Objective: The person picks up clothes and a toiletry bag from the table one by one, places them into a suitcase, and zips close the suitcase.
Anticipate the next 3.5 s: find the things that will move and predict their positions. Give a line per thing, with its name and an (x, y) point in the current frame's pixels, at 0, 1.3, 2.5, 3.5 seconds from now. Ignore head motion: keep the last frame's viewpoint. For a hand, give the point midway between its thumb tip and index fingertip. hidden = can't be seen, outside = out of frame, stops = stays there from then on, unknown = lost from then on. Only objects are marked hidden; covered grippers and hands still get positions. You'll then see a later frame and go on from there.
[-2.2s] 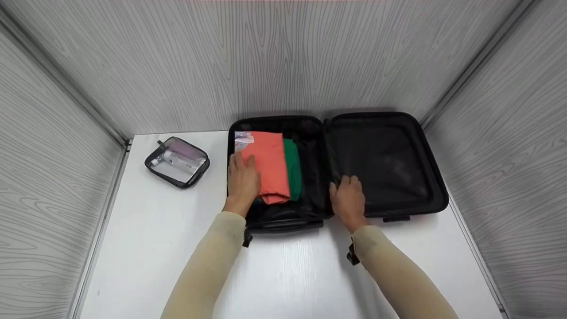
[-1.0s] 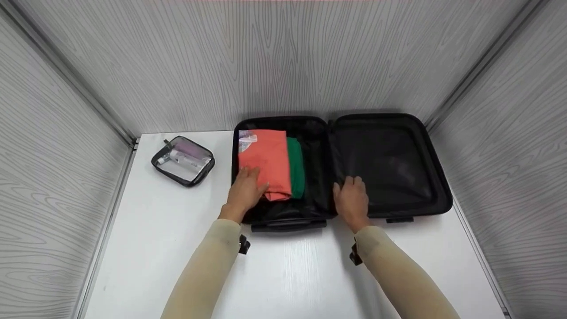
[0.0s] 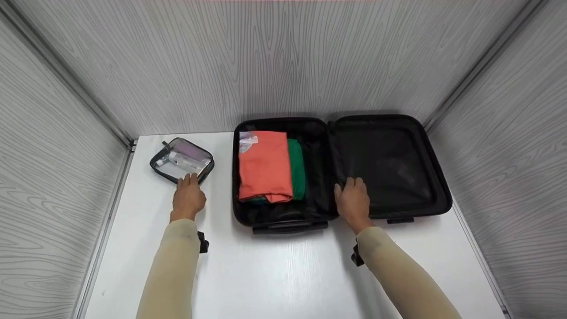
clear toiletry bag with black trim: (182, 161) (192, 183) (196, 200) (206, 196)
left hand: (193, 177) (202, 208) (182, 214) (190, 199)

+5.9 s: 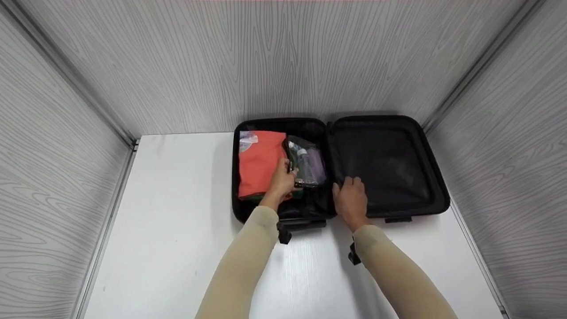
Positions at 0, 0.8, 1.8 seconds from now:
left hand: (291, 161) (290, 169) (270, 172)

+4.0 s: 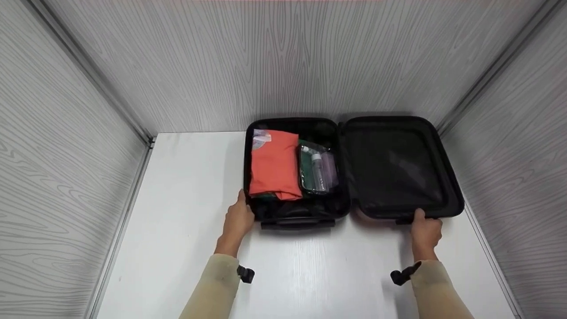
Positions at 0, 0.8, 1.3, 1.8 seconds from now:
rose-gold suitcase with black lining: (348, 168) (351, 166) (354, 159) (351, 157)
right hand: (422, 210) (415, 199) (430, 184) (409, 177)

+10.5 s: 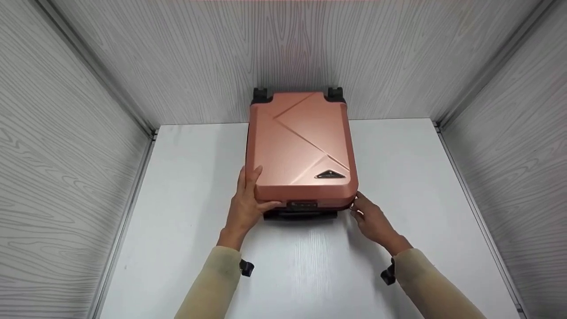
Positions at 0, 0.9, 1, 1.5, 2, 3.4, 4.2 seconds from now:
right hand: (348, 207) (342, 211) (341, 212) (340, 213) (337, 213) (320, 214) (315, 215)

